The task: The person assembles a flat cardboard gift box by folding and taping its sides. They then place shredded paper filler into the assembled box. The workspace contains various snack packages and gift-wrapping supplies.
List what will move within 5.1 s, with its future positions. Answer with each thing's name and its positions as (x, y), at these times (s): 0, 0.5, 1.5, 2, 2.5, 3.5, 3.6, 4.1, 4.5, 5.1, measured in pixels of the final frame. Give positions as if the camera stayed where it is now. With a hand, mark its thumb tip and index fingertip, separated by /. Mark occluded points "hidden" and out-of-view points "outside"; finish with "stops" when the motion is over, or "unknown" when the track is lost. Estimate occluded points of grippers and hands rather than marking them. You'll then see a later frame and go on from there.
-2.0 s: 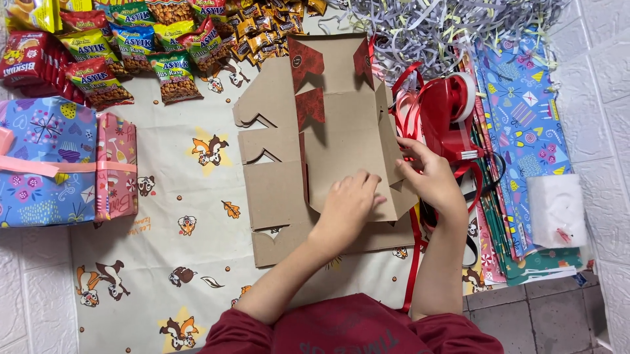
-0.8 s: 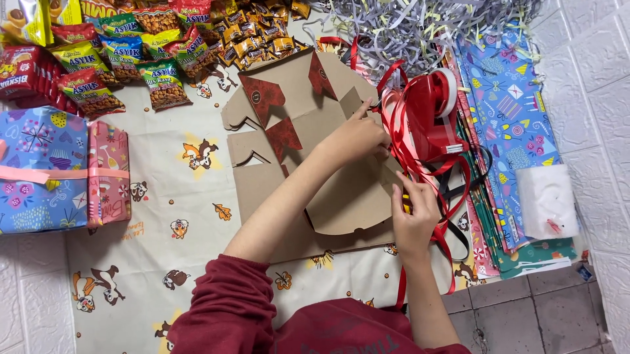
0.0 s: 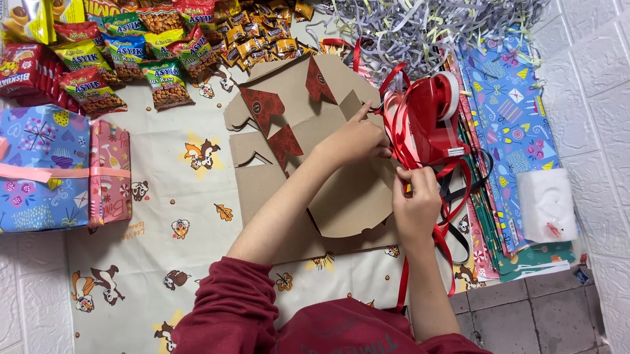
brown cardboard gift box with red flaps: (328, 144) (325, 144) (317, 151) (315, 154) (316, 153) (311, 159) (312, 159) (324, 159) (307, 162) (325, 177)
left hand: (389, 155)/(388, 154) (391, 158)/(386, 158) (378, 149)/(377, 152) (377, 155)/(375, 152) (374, 154)/(372, 148) (297, 224)/(281, 196) (302, 224)/(282, 195) (291, 219)/(279, 188) (248, 188)/(260, 161) (260, 168)/(262, 166)
right hand: (398, 171)/(400, 177) (391, 169)/(391, 173) (380, 162)/(384, 160) (383, 162)/(381, 157) (396, 171)/(393, 167) (312, 228)/(311, 225) (311, 233)/(308, 229) (303, 231)/(300, 230) (331, 153)/(319, 133) (293, 148)/(293, 145)

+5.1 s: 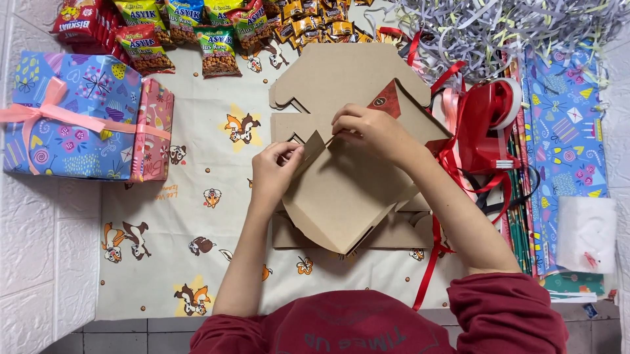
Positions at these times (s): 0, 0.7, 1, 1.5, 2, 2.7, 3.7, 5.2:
left hand: (301, 150)/(302, 149) (308, 152)/(312, 150) (308, 153)/(313, 151) (308, 169)/(310, 152) (298, 164)/(303, 158) (298, 163)/(301, 156) (305, 160)/(309, 154) (311, 162)/(313, 157)
right hand: (340, 135)/(341, 132) (327, 146)/(328, 149) (323, 146)/(327, 147) (325, 147)/(324, 147) (330, 147)/(329, 144) (326, 147)/(324, 147) (320, 142)/(324, 144) (339, 137)/(345, 132)

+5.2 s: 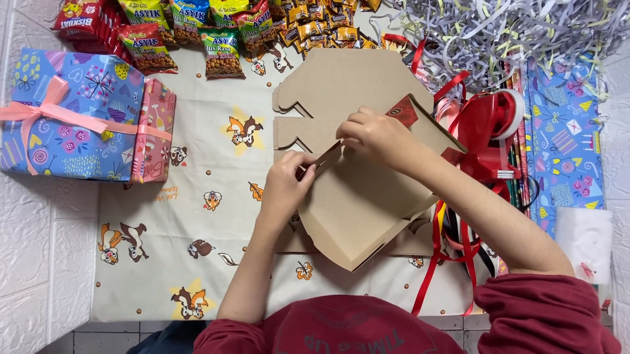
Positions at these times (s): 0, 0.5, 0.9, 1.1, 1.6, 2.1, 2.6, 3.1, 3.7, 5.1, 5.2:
brown cardboard gift box with red flaps: (372, 180) (373, 175) (374, 175) (374, 175) (375, 175) (376, 170) (367, 155) (366, 153) (347, 152) (343, 194) (343, 193)
left hand: (314, 167)/(316, 163) (311, 166)/(314, 163) (316, 167)/(318, 163) (315, 167)/(319, 163) (318, 166)/(321, 162) (316, 167)/(319, 162) (319, 167)/(310, 148) (307, 167)/(313, 151) (334, 215)/(324, 184) (360, 140)/(364, 144) (359, 140)/(364, 143)
right hand: (342, 144)/(349, 138) (352, 140)/(347, 142) (345, 146)/(344, 146) (340, 147)/(341, 149) (331, 152)/(332, 161) (341, 154)/(336, 159) (410, 148)/(407, 135) (431, 163)/(430, 144) (414, 167)/(410, 152) (408, 164)/(402, 155) (408, 165)/(401, 156)

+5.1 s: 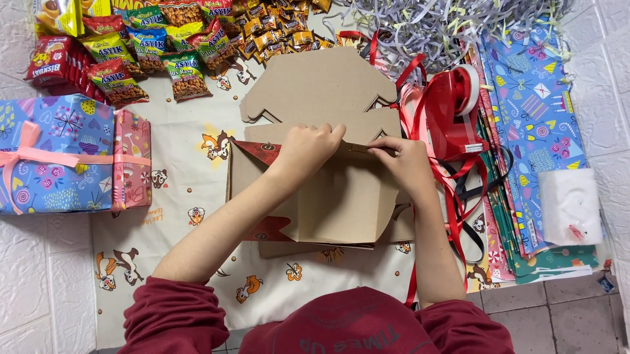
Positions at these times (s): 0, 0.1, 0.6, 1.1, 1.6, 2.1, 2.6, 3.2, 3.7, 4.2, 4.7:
left hand: (324, 138)/(328, 141) (323, 137)/(328, 140) (328, 138)/(332, 141) (329, 140)/(332, 140) (327, 138)/(329, 141) (328, 138)/(331, 139) (329, 136)/(335, 137) (327, 136)/(334, 137) (343, 138)/(347, 138) (353, 143)/(350, 145) (332, 144)/(332, 143)
right hand: (373, 153)/(365, 146) (373, 154)/(365, 147) (366, 153)/(363, 143) (363, 144)/(356, 142) (362, 147)/(357, 144) (362, 145)/(356, 143) (363, 146)/(356, 144) (364, 148)/(358, 145) (364, 150)/(355, 147) (370, 153)/(367, 155) (361, 154)/(354, 153)

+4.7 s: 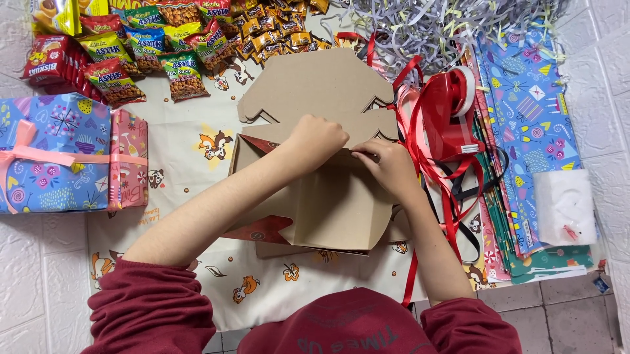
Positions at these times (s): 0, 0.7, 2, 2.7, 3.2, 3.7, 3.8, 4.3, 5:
brown cardboard gift box with red flaps: (313, 195) (313, 195) (327, 127) (330, 121) (328, 124) (327, 125) (327, 124) (331, 129) (324, 114)
left hand: (330, 144)/(329, 143) (340, 147)/(338, 149) (247, 136)/(253, 119) (289, 139)/(280, 107) (278, 159)/(272, 114) (282, 148)/(280, 119) (291, 146)/(272, 116) (304, 211)/(301, 197) (302, 199)/(293, 175)
right hand: (358, 154)/(351, 153) (360, 158)/(353, 156) (380, 144)/(383, 123) (384, 134)/(378, 111) (381, 144)/(383, 112) (371, 151)/(375, 117) (365, 148)/(384, 115) (368, 199)/(367, 192) (354, 197)/(360, 152)

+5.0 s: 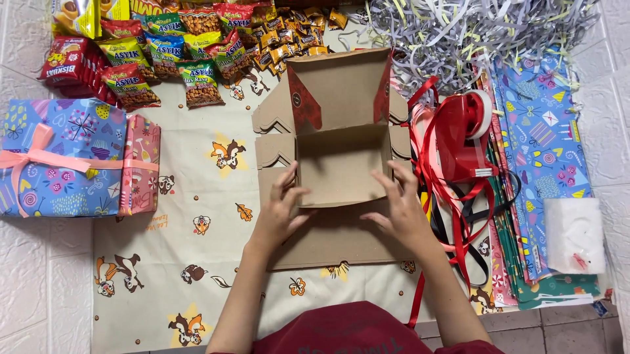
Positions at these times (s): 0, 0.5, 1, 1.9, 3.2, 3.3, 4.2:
brown cardboard gift box with red flaps: (342, 134) (341, 130) (342, 130) (339, 130) (333, 156) stops
left hand: (314, 215)/(306, 192) (332, 210)/(308, 154) (331, 213)/(302, 154) (288, 144)/(287, 124) (314, 155)/(317, 137) (381, 158)/(391, 147) (463, 34)/(474, 13)
right hand: (365, 215)/(375, 172) (360, 204)/(390, 147) (363, 203)/(398, 147) (394, 142)/(394, 125) (429, 188)/(432, 157) (448, 195)/(448, 165) (486, 25)/outside

